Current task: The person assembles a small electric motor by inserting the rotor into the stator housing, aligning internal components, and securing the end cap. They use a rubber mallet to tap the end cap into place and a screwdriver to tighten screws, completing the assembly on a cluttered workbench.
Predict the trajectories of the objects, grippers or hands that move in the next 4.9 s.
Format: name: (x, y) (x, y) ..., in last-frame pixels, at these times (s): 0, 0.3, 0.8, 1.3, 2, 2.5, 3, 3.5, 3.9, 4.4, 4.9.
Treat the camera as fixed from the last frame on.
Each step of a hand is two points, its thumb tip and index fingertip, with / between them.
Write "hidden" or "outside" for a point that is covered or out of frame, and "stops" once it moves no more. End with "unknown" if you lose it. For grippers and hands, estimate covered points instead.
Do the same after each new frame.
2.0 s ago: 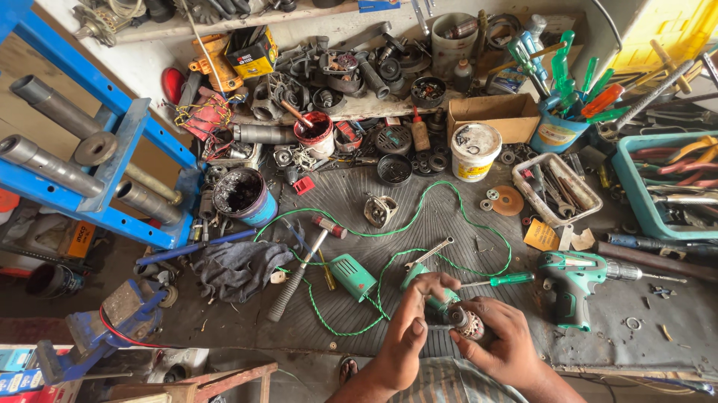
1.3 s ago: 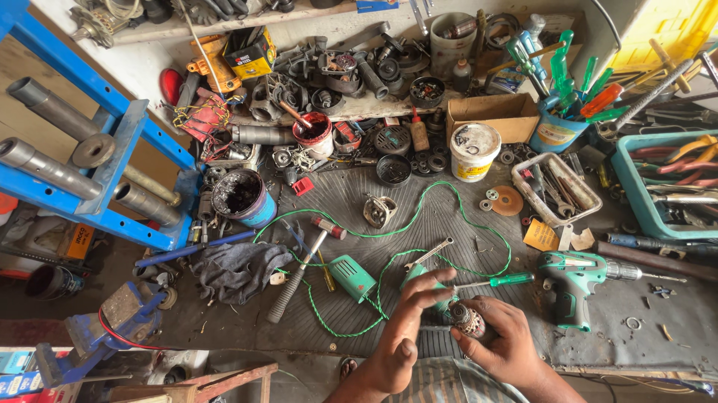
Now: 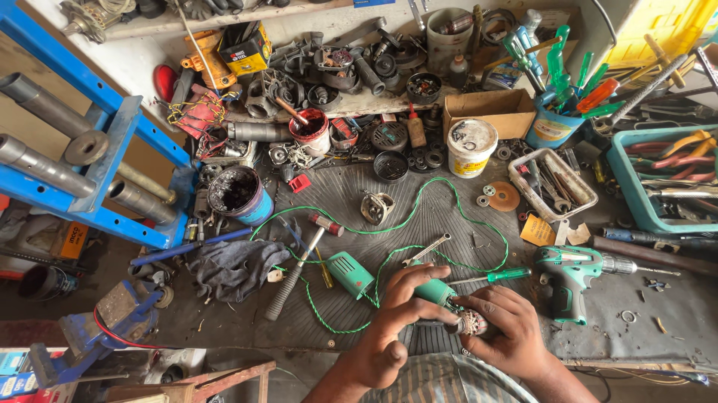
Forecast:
motor rotor with round end cap: (471, 322) (469, 325) (474, 323) (487, 316) (494, 292) (500, 287) (494, 277) (440, 282) (427, 288) (382, 250) (373, 244)
green motor housing: (435, 291) (435, 291) (435, 291) (435, 291) (435, 291) (435, 291) (435, 291) (435, 291) (435, 291) (435, 291) (443, 276)
dark grey rag: (233, 269) (233, 269) (233, 269) (233, 269) (221, 263) (222, 263) (218, 270) (223, 280) stops
left hand: (399, 348)/(454, 316) (395, 357)/(451, 323) (412, 379)/(447, 319) (288, 255)/(262, 235) (245, 261)/(237, 268) (257, 268)/(244, 264) (243, 284)/(233, 288) (416, 313)/(461, 305) (411, 301)/(446, 270) (392, 279)/(359, 198) (381, 264)/(325, 200)
right hand: (463, 336)/(461, 298) (462, 340)/(460, 300) (467, 332)/(467, 296) (473, 319)/(479, 293) (479, 305)/(481, 283) (496, 288)/(480, 274) (507, 261)/(480, 257) (456, 271)/(426, 276) (439, 253)/(411, 262) (422, 254)/(419, 260) (436, 303)/(451, 256)

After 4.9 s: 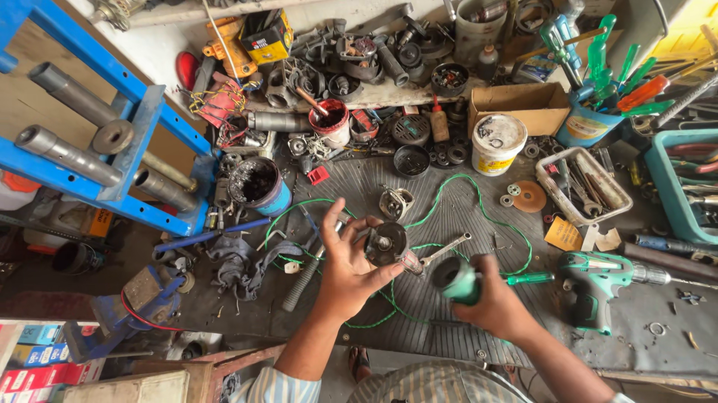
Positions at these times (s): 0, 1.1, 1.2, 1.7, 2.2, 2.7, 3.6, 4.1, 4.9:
motor rotor with round end cap: (390, 246) (465, 312) (469, 314) (477, 321) (485, 320) (495, 300) (496, 263) (492, 285) (487, 273)
green motor housing: (460, 282) (503, 327) (508, 329) (519, 338) (523, 335) (537, 339) outside outside outside
left hand: (397, 268)/(343, 200) (473, 345)/(418, 257) (478, 346)/(424, 259) (487, 355)/(434, 265) (502, 353)/(442, 263) (512, 331)/(453, 241) (511, 276)/(481, 216) (502, 308)/(475, 223) (494, 289)/(473, 229)
right hand: (450, 305)/(468, 257) (472, 357)/(491, 300) (474, 359)/(493, 302) (476, 361)/(495, 306) (476, 354)/(495, 300) (485, 345)/(493, 282) (508, 320)/(472, 296) (502, 341)/(484, 279) (532, 300)/(469, 300)

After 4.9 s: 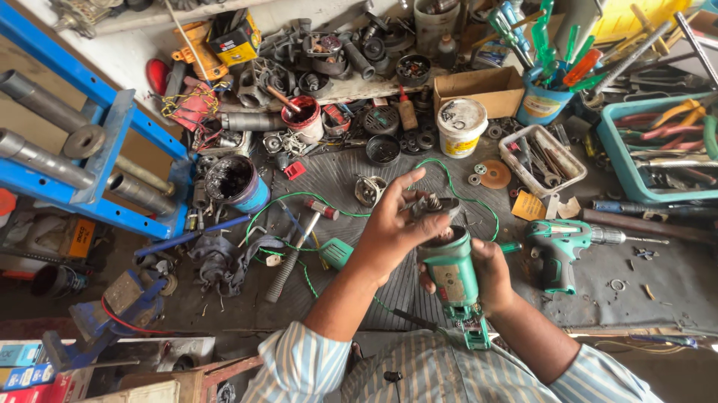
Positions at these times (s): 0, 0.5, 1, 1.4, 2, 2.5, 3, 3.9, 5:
motor rotor with round end cap: (434, 213) (425, 217) (434, 293) (431, 296) (425, 299) (439, 300) (413, 302) (351, 249) (395, 291)
green motor housing: (453, 275) (447, 277) (460, 304) (458, 303) (463, 298) (462, 307) (456, 296) (480, 278) (452, 310)
left hand: (438, 222)/(422, 176) (435, 213)/(422, 189) (442, 349)/(434, 239) (463, 340)/(424, 237) (456, 346)/(419, 253) (467, 354)/(445, 253) (445, 356)/(418, 271) (330, 267)/(255, 202) (389, 316)/(321, 227)
right hand: (479, 236)/(424, 246) (467, 229)/(418, 238) (438, 347)/(430, 255) (440, 335)/(433, 272) (450, 337)/(446, 254) (439, 339)/(455, 278) (437, 330)/(455, 264) (474, 324)/(498, 256) (436, 352)/(455, 282)

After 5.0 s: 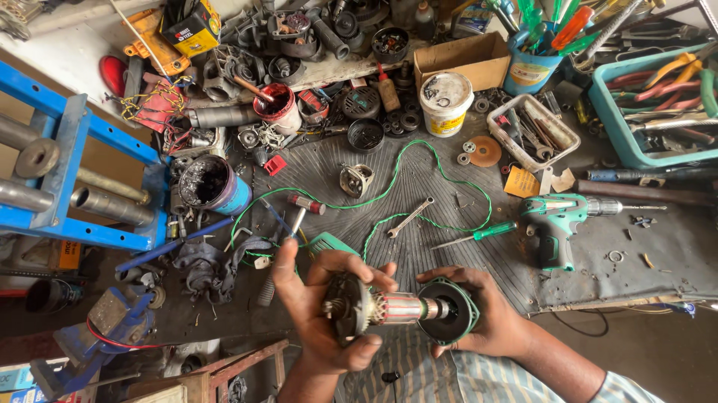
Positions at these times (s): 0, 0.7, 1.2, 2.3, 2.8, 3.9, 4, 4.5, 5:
motor rotor with round end cap: (381, 308) (430, 319) (448, 283) (431, 235) (423, 244) (426, 246) (423, 247) (421, 254) (426, 254)
green motor housing: (450, 310) (463, 307) (455, 297) (445, 282) (443, 293) (441, 296) (441, 297) (443, 305) (446, 306)
left hand: (377, 339)/(291, 240) (464, 363)/(416, 262) (467, 336)/(429, 224) (432, 265)/(402, 207) (429, 252)/(417, 198) (439, 252)/(417, 197) (437, 252)/(416, 195) (443, 265)/(405, 185) (447, 266)/(405, 183)
right hand: (436, 356)/(451, 279) (435, 343)/(448, 267) (437, 315)/(445, 247) (463, 240)/(430, 220) (457, 255)/(425, 227) (455, 261)/(434, 224) (453, 263)/(434, 223) (460, 269)/(432, 224) (465, 270)/(433, 226)

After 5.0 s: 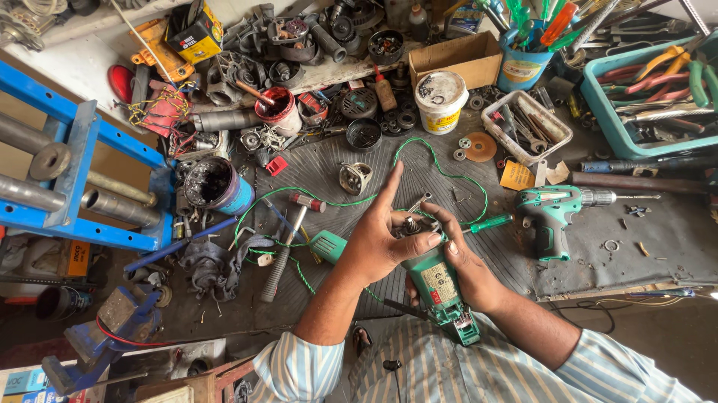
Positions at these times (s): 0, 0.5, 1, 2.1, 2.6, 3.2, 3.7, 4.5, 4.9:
motor rotor with round end cap: (415, 232) (429, 224) (425, 228) (437, 230) (433, 231) (424, 221) (417, 212) (451, 228) (452, 230)
green motor housing: (436, 282) (445, 272) (444, 276) (453, 280) (449, 280) (441, 269) (430, 253) (456, 261) (463, 248)
red-headed mallet: (289, 243) (289, 243) (289, 243) (289, 243) (289, 243) (289, 243) (289, 243) (279, 227) (319, 248)
green plastic vented cover: (330, 247) (330, 247) (330, 247) (330, 247) (330, 247) (330, 247) (330, 247) (330, 247) (380, 219)
left hand: (434, 241)/(395, 166) (441, 269)/(415, 198) (431, 258)/(426, 240) (437, 270)/(435, 232) (431, 259)/(435, 233) (415, 250)/(425, 220) (339, 217)/(323, 180) (293, 215)/(295, 224) (316, 231)/(339, 236)
right hand: (452, 244)/(423, 208) (464, 234)/(436, 209) (458, 237)/(431, 216) (466, 221)/(435, 216) (447, 227)/(429, 224) (436, 216)/(422, 221) (435, 205)/(412, 209) (461, 250)/(437, 216) (458, 257)/(440, 216)

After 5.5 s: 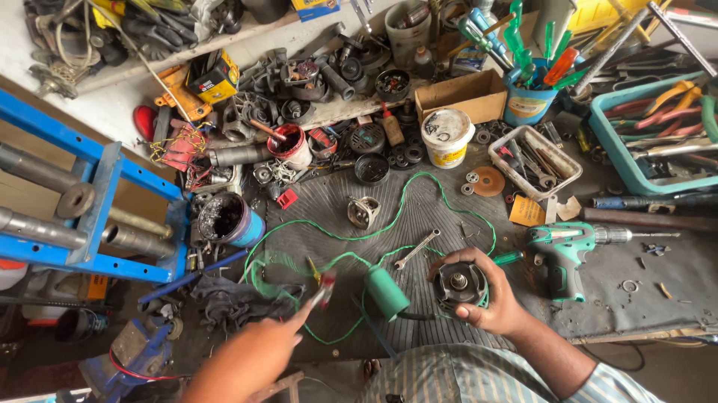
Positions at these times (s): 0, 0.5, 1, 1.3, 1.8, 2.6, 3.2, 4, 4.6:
motor rotor with round end cap: (459, 282) (451, 288) (446, 295) (453, 292) (451, 286) (460, 264) (484, 228) (436, 307) (441, 317)
green motor housing: (469, 297) (463, 297) (458, 304) (463, 299) (462, 297) (459, 289) (470, 269) (451, 322) (452, 326)
red-headed mallet: (301, 316) (362, 313) (360, 319) (383, 323) (367, 316) (311, 281) (287, 296) stops
left hand: (300, 335)/(317, 290) (349, 357)/(353, 304) (348, 362)/(351, 315) (359, 371)/(370, 320) (354, 356)/(361, 308) (307, 317)/(301, 274) (371, 323)/(371, 306) (430, 314)/(433, 296) (439, 327)/(431, 313)
right hand: (458, 312)/(448, 266) (446, 318)/(441, 266) (439, 326)/(436, 269) (438, 321)/(435, 269) (438, 313)/(445, 262) (452, 288)/(454, 247) (507, 229)/(471, 221) (441, 330)/(438, 278) (430, 341)/(432, 285)

